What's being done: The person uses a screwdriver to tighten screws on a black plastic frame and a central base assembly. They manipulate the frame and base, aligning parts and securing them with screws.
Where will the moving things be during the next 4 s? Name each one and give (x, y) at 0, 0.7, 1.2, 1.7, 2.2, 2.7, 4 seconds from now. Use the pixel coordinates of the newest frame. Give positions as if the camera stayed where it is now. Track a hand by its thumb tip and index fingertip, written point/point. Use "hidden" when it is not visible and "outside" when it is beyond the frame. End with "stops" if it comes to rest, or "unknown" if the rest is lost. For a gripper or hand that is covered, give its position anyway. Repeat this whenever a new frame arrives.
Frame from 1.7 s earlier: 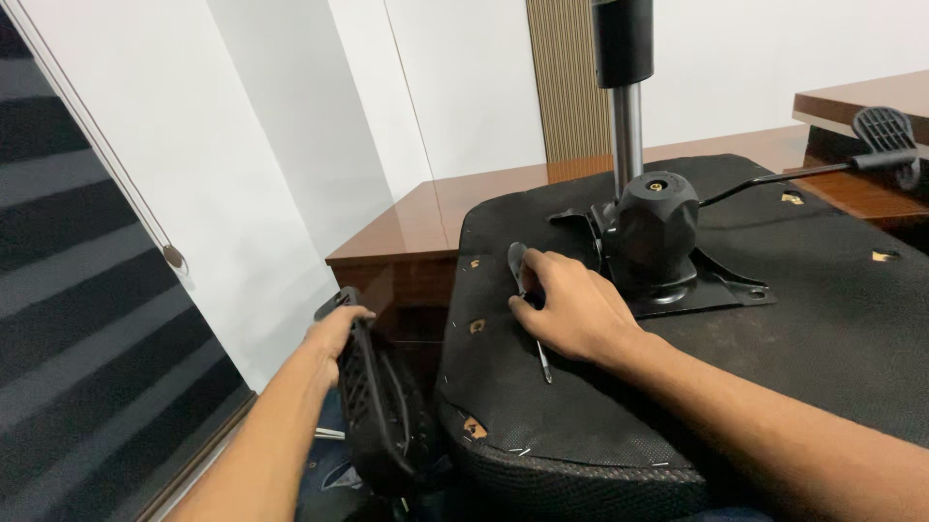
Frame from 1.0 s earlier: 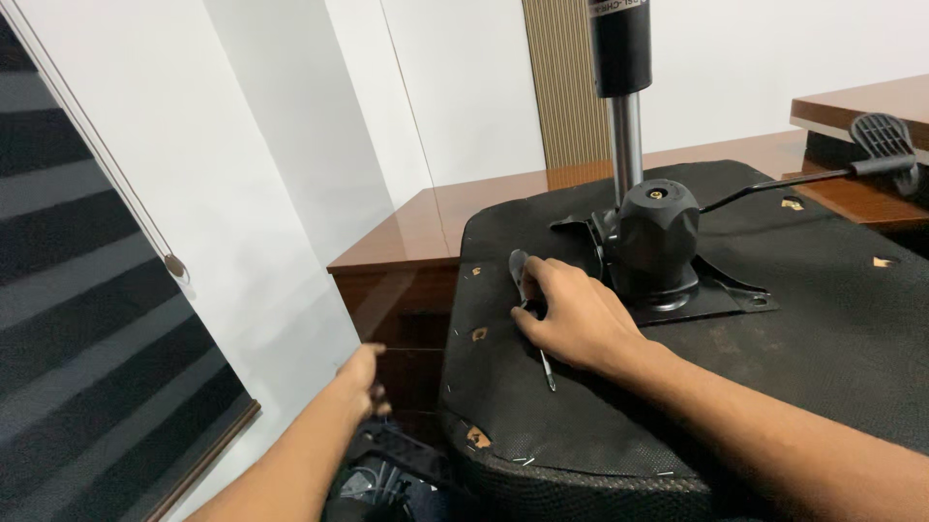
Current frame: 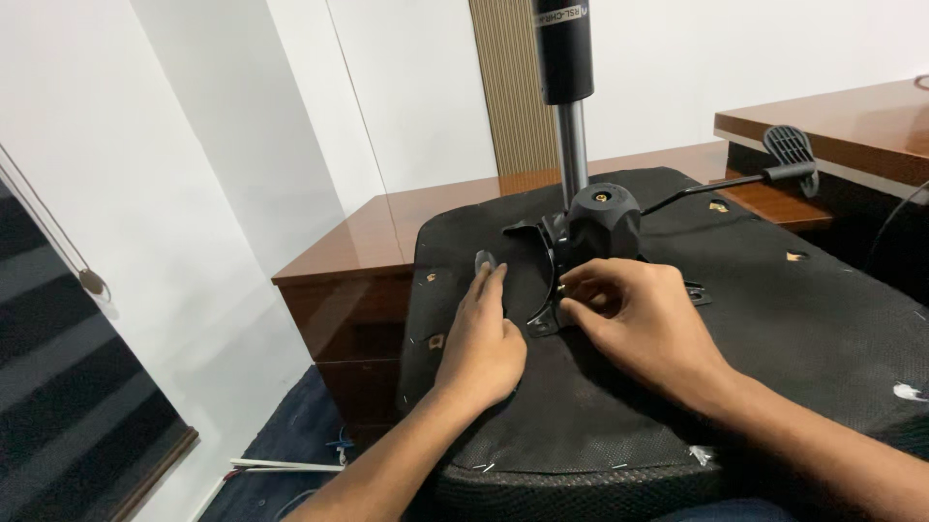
black-handled screwdriver: (483, 267) (479, 276) (542, 152) (627, 168) (732, 175) (777, 152) (792, 79)
left hand: (504, 320)/(497, 263) (476, 277)/(485, 276) (547, 206)/(530, 156) (637, 215)/(610, 163) (736, 219)/(715, 147) (776, 230)/(722, 144) (742, 260)/(719, 181)
right hand: (566, 306)/(564, 279) (673, 238)/(664, 227) (900, 194)/(915, 170) outside outside (735, 180)/(741, 216) (764, 111)/(789, 83)

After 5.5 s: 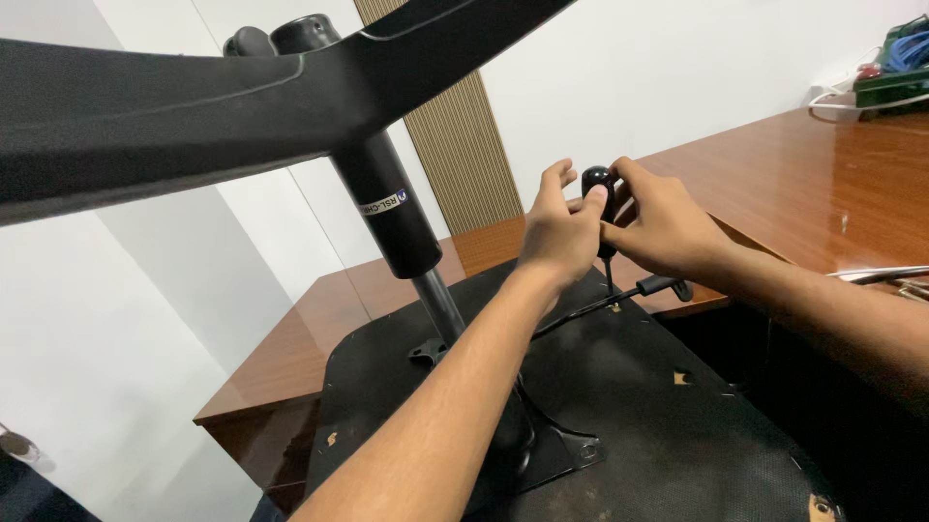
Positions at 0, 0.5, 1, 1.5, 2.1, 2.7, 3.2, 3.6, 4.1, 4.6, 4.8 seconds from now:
left hand: (595, 191)/(564, 165) (603, 172)/(606, 155) (596, 178)/(604, 161) (609, 179)/(589, 176) (574, 204)/(572, 159) (579, 221)/(572, 171) (587, 237)/(583, 194) (590, 239)/(587, 202) (589, 230)/(591, 202) (601, 242)/(598, 214) (602, 231)/(606, 221)
right hand: (601, 225)/(609, 193) (591, 215)/(613, 180) (596, 203)/(610, 184) (596, 206)/(593, 169) (582, 205)/(596, 172) (582, 188)/(604, 170) (600, 181)/(587, 163) (585, 188)/(581, 171) (578, 195)/(583, 168) (587, 182)/(590, 171) (578, 188)/(600, 180)

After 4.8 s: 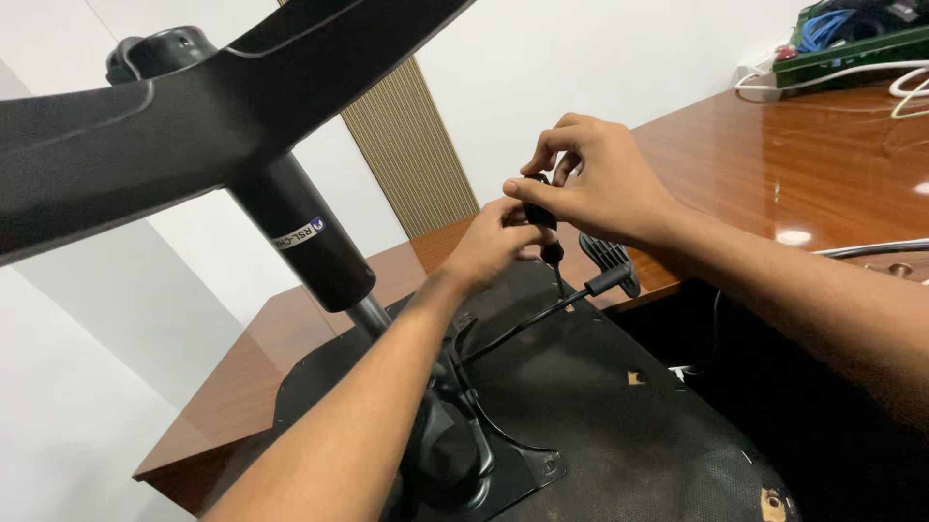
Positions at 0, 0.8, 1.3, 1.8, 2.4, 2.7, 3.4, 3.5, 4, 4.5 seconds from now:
left hand: (547, 228)/(551, 216) (561, 227)/(556, 229) (567, 244)/(552, 224) (547, 256)/(546, 246) (562, 259)/(539, 248) (539, 239)/(544, 220) (554, 247)/(549, 230) stops
right hand: (514, 189)/(537, 177) (536, 187)/(518, 177) (513, 200)/(528, 176) (517, 198)/(514, 187) (505, 222)/(509, 194) (515, 200)/(512, 176) (521, 193)/(516, 172) (522, 190)/(519, 160) (527, 190)/(523, 179) (525, 186)/(520, 159)

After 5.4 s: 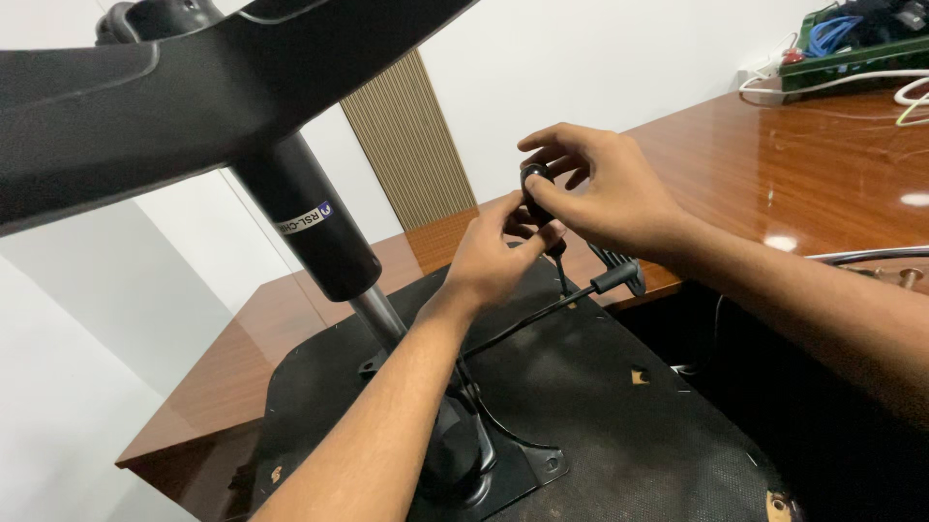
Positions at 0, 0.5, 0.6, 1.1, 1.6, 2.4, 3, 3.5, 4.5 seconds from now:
left hand: (562, 227)/(554, 216) (563, 233)/(552, 222) (557, 222)/(552, 205) (553, 213)/(545, 204) (543, 213)/(539, 184) (546, 212)/(547, 190) (559, 232)/(553, 198) (556, 236)/(553, 216) (561, 219)/(544, 193)
right hand: (534, 183)/(527, 148) (528, 188)/(524, 172) (528, 187)/(522, 164) (524, 190)/(528, 168) (544, 179)/(527, 162) (543, 174)/(528, 157) (546, 173)/(535, 143) (535, 184)/(532, 167) (539, 183)/(530, 159)

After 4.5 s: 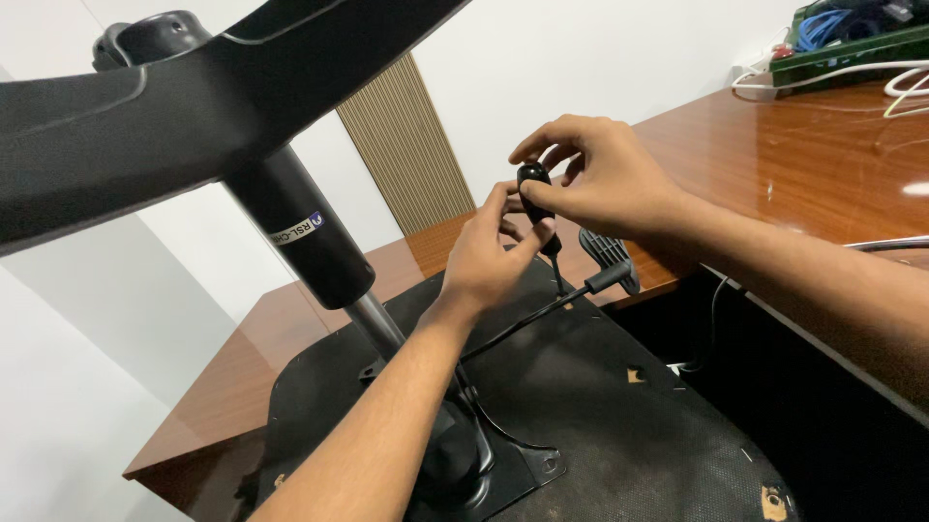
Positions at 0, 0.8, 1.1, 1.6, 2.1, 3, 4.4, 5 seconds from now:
right hand: (530, 186)/(520, 163) (536, 180)/(519, 155) (526, 187)/(521, 169) (539, 177)/(520, 148) (524, 188)/(523, 161) (520, 187)/(507, 166) (530, 189)/(528, 172) (550, 177)/(529, 150)

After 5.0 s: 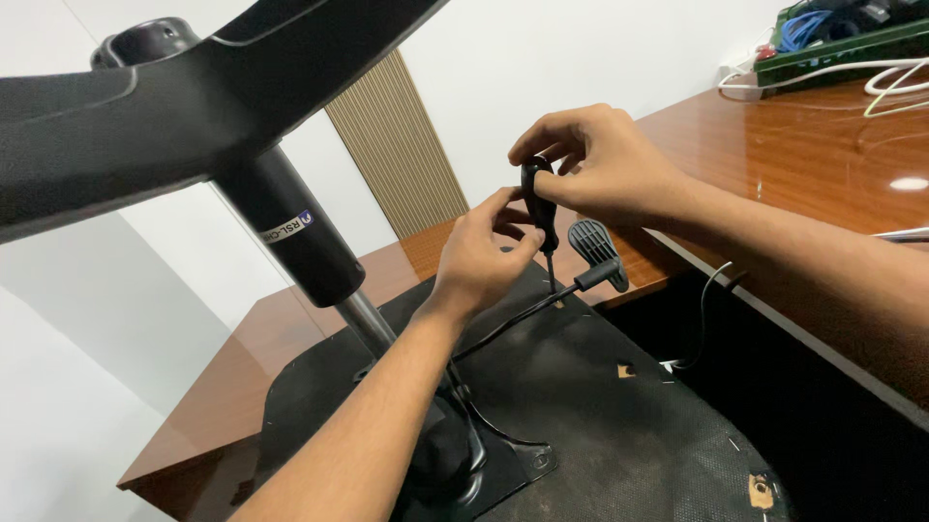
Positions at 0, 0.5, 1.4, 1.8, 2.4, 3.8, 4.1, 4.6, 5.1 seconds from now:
left hand: (541, 235)/(535, 191) (553, 234)/(543, 223) (548, 231)/(534, 214) (540, 229)/(534, 190) (544, 234)/(530, 190) (558, 236)/(538, 199) (542, 238)/(533, 198) (549, 243)/(538, 233) (551, 233)/(539, 210)
right hand: (539, 177)/(518, 150) (516, 191)/(518, 176) (523, 187)/(520, 163) (536, 174)/(523, 149) (526, 184)/(517, 154) (520, 190)/(518, 147) (541, 179)/(515, 146) (518, 188)/(515, 156) (542, 180)/(515, 163)

